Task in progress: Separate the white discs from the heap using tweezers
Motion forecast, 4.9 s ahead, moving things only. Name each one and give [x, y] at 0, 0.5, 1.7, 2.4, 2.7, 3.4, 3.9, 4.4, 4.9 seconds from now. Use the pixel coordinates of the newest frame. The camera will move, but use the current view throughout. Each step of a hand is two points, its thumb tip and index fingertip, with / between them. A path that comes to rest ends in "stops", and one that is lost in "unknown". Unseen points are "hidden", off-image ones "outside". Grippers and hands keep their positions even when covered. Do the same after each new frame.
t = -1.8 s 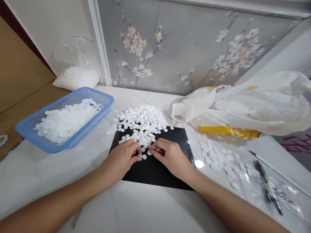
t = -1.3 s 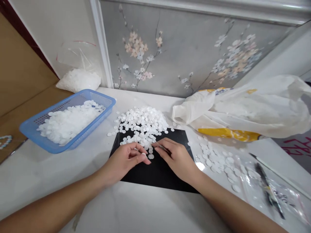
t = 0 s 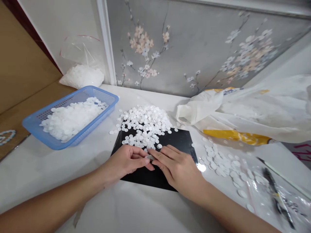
metal tweezers: [152, 157] [152, 157] [173, 145] [168, 151] [164, 153] [171, 143] [170, 145] [169, 147] [171, 142]
left hand: [153, 158]/[152, 162] [153, 159]/[153, 164] [138, 134]/[135, 151] [147, 159]/[145, 159] [142, 155]/[141, 156] [150, 157]/[147, 156] [143, 141]/[139, 150] [142, 138]/[144, 144] [146, 152]/[145, 149]
right hand: [157, 159]/[148, 151] [156, 159]/[148, 151] [167, 144]/[165, 147] [163, 152]/[161, 153] [157, 153]/[159, 157] [163, 142]/[163, 145] [162, 153]/[166, 154] [160, 150]/[161, 151] [164, 146]/[163, 147]

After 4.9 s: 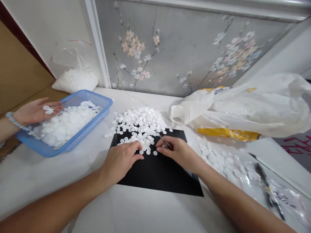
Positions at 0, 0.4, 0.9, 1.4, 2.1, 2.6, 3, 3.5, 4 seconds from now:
metal tweezers: [166, 143] [163, 148] [166, 145] [157, 130] [157, 150] [158, 148] [156, 146] [159, 140] [162, 138]
left hand: [142, 155]/[141, 151] [140, 150]/[139, 155] [141, 149]/[138, 152] [140, 147]/[137, 148] [130, 139]/[132, 146] [135, 151]/[133, 149] [134, 143]/[130, 150] [136, 143]/[131, 148] [132, 141]/[135, 144]
right hand: [159, 148]/[159, 149] [155, 153]/[157, 153] [157, 146]/[158, 152] [149, 137]/[151, 138] [150, 159]/[150, 154] [150, 154]/[155, 156] [148, 148]/[150, 149] [150, 146]/[153, 147] [151, 141]/[151, 145]

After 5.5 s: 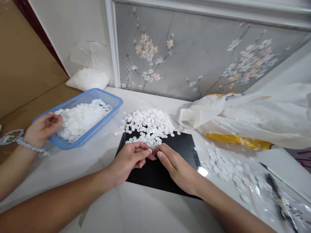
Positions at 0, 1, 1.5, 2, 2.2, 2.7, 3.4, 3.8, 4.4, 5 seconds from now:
metal tweezers: [155, 150] [154, 150] [153, 151] [153, 152] [153, 152] [154, 151] [161, 151] stops
left hand: [153, 150]/[151, 151] [151, 149]/[148, 153] [152, 149]/[147, 154] [152, 151]/[148, 154] [152, 151]/[149, 154] [153, 151]/[150, 154] [141, 138]/[139, 146] [142, 151]/[140, 151] [144, 157]/[141, 150] [145, 140]/[140, 144]
right hand: [158, 151]/[157, 161] [155, 152]/[158, 162] [154, 154]/[155, 161] [154, 155]/[156, 162] [154, 154]/[156, 162] [155, 152]/[159, 161] [155, 152]/[155, 156] [155, 153]/[159, 155] [154, 155]/[161, 156] [158, 155]/[161, 157]

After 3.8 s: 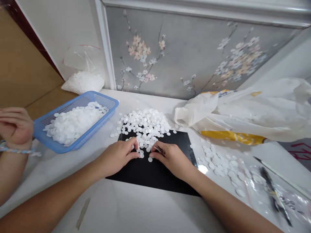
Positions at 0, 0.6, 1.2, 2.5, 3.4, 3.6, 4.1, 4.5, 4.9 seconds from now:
metal tweezers: [159, 150] [157, 151] [159, 152] [162, 148] [167, 147] [171, 139] [160, 149] [161, 142] [162, 147]
left hand: [138, 152]/[137, 152] [140, 157]/[138, 151] [141, 141]/[136, 145] [141, 144]/[135, 145] [138, 140]/[137, 139] [137, 135]/[138, 136] [137, 144]/[139, 146] [142, 150]/[141, 153] [135, 139]/[135, 143]
right hand: [151, 153]/[155, 155] [151, 156]/[157, 156] [155, 155]/[157, 157] [155, 154]/[159, 155] [156, 150]/[157, 151] [159, 141]/[161, 145] [152, 156]/[156, 156] [157, 146]/[156, 146] [154, 146]/[155, 151]

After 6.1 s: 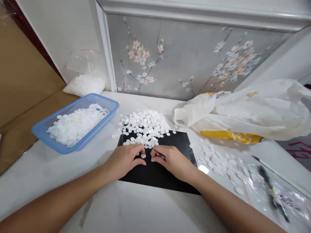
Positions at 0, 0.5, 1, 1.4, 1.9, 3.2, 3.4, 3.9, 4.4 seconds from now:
metal tweezers: [160, 155] [163, 151] [164, 144] [160, 150] [157, 150] [160, 147] [163, 146] [129, 118] [124, 102]
white plastic disc: hidden hidden hidden hidden hidden [146, 156] [147, 153] [128, 141] [107, 126]
left hand: [145, 157]/[143, 156] [140, 141]/[136, 146] [139, 144]/[145, 145] [138, 136]/[136, 147] [139, 152]/[137, 151] [150, 157]/[146, 159] [150, 153]/[144, 159] [95, 116]/[95, 120] [105, 123]/[100, 126]
right hand: [153, 157]/[156, 161] [155, 153]/[156, 153] [156, 150]/[157, 151] [154, 153]/[157, 156] [153, 154]/[156, 156] [149, 151]/[153, 157] [151, 146]/[154, 155] [120, 110]/[120, 121] [114, 98]/[113, 113]

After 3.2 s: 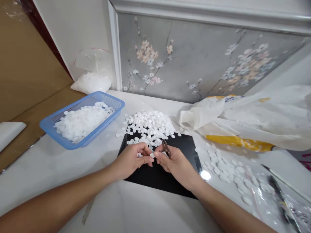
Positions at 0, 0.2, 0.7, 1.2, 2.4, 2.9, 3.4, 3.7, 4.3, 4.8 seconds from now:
metal tweezers: [166, 148] [169, 147] [135, 117] [132, 100] [163, 166] [162, 166] [163, 167] [164, 170] [162, 168] [176, 154]
white plastic disc: [152, 156] [152, 154] [134, 139] [115, 124] [157, 164] [158, 165] [158, 166] [158, 167] [158, 167] [156, 165]
left hand: [155, 157]/[151, 159] [155, 154]/[149, 159] [103, 113]/[102, 116] [112, 120]/[107, 123] [163, 166]/[162, 168] [163, 168]/[163, 169] [164, 170]/[164, 171] [164, 169]/[163, 170] [163, 169]/[163, 171] [161, 164]/[161, 164]
right hand: [155, 151]/[158, 158] [157, 146]/[159, 155] [127, 108]/[127, 119] [123, 96]/[121, 111] [170, 171]/[160, 157] [170, 173]/[160, 158] [170, 174]/[160, 159] [172, 171]/[161, 158] [170, 173]/[159, 160] [177, 157]/[169, 146]

